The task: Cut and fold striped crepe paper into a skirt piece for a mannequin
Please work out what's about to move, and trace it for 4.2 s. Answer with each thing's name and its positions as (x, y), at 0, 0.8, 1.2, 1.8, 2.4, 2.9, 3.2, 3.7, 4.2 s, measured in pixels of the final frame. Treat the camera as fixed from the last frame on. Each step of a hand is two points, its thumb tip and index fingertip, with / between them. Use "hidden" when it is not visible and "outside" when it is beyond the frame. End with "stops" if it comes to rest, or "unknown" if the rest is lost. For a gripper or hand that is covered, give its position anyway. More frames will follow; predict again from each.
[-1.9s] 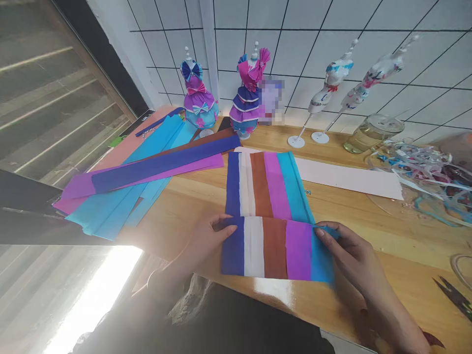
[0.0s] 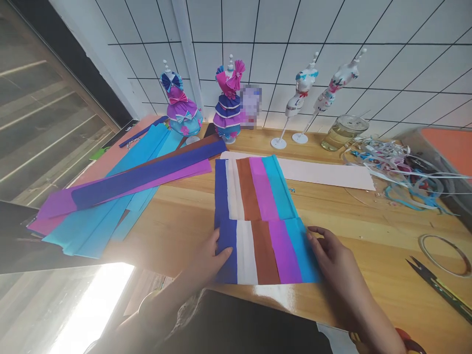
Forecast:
striped crepe paper sheet: (260, 221) (255, 224) (255, 224) (250, 226) (251, 227) (253, 210) stops
left hand: (235, 246)/(231, 227) (224, 260)/(214, 222) unknown
right hand: (308, 235)/(306, 231) (301, 242)/(301, 231) (301, 242)/(301, 231) (272, 257)/(273, 232) (282, 202)/(282, 190) (289, 189)/(290, 179) (297, 199)/(297, 189) (290, 217)/(286, 207) (290, 219)/(286, 215)

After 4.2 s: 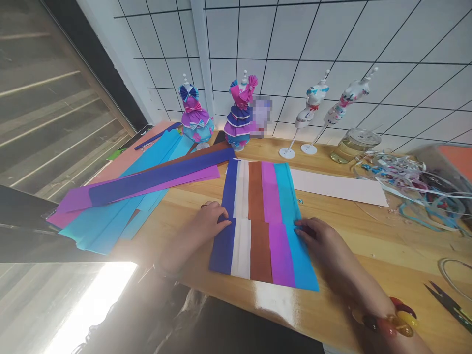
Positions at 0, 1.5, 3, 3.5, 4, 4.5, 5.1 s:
striped crepe paper sheet: (259, 220) (262, 220) (304, 203) (275, 169) (277, 165) (274, 163) (205, 123)
left hand: (230, 222)/(227, 220) (239, 212)/(243, 213) (213, 152)/(215, 150) (199, 125)/(203, 122) (198, 119)/(202, 117) (191, 108)/(200, 110) (198, 37)/(222, 55)
right hand: (298, 230)/(293, 226) (308, 226)/(306, 206) unknown

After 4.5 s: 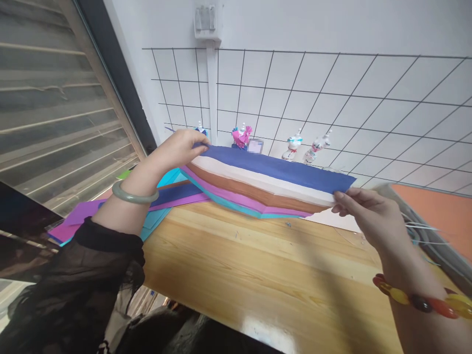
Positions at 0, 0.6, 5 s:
striped crepe paper sheet: (264, 189) (218, 159) (261, 226)
left hand: (207, 148)/(212, 149) (222, 118)/(233, 125) (214, 221)/(215, 214)
right hand: (334, 195)/(338, 203) (272, 255)/(272, 260) unknown

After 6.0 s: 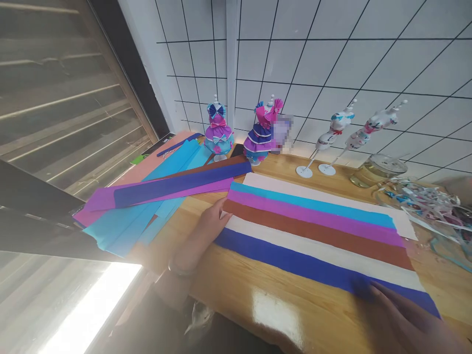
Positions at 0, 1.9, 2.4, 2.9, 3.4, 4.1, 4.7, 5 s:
magenta crepe paper strip: (166, 198) (166, 198) (166, 198) (166, 198) (166, 198) (169, 188) (162, 173) (222, 229)
navy blue crepe paper strip: (182, 183) (182, 183) (182, 183) (182, 183) (182, 183) (170, 181) (184, 170) (185, 172)
left hand: (229, 213)/(227, 197) (204, 191)/(208, 188) (205, 191)/(208, 189) (204, 191)/(208, 188) (204, 189)/(208, 188) (190, 179)/(194, 176) (171, 176)/(172, 166) (235, 241)/(250, 232)

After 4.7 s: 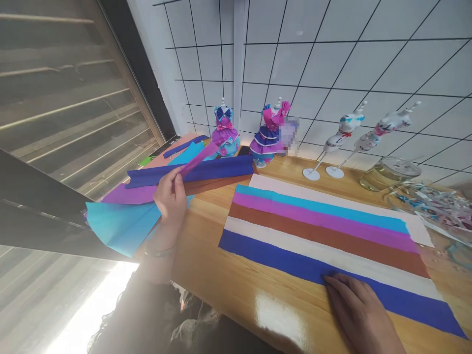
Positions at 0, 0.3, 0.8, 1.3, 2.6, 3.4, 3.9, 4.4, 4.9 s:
magenta crepe paper strip: (173, 175) (232, 231) (258, 261) (281, 287) (289, 319) (286, 306) (301, 315) (293, 314) (289, 311)
left hand: (180, 178)/(181, 168) (244, 243)/(258, 235) unknown

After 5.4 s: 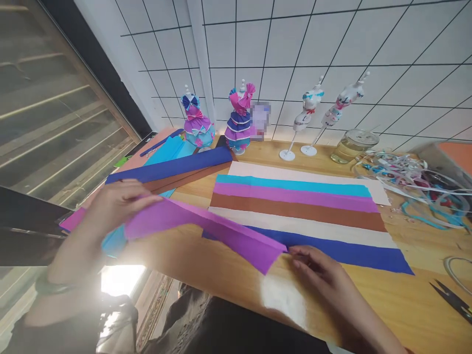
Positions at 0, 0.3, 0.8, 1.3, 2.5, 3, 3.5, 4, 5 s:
striped crepe paper sheet: (295, 210) (295, 210) (296, 211) (290, 210) (315, 201) (303, 198) (305, 201) (302, 198) (295, 192)
magenta crepe paper strip: (203, 222) (149, 173) (136, 185) (145, 177) stops
yellow and black thread snips: (456, 301) (456, 301) (456, 301) (456, 301) (456, 301) (456, 301) (362, 278) (303, 264) (296, 277)
left hand: (162, 200)/(156, 206) (115, 159)/(107, 162) (149, 172)/(141, 165) (209, 188)/(204, 184) (236, 187)/(228, 190) (236, 187)/(243, 188) (245, 207)/(250, 204) (241, 202)/(249, 205) (246, 218)/(251, 222)
right hand: (298, 262)/(289, 254) (314, 256)/(309, 244) (330, 259)/(322, 251) (390, 235)/(389, 234) unknown

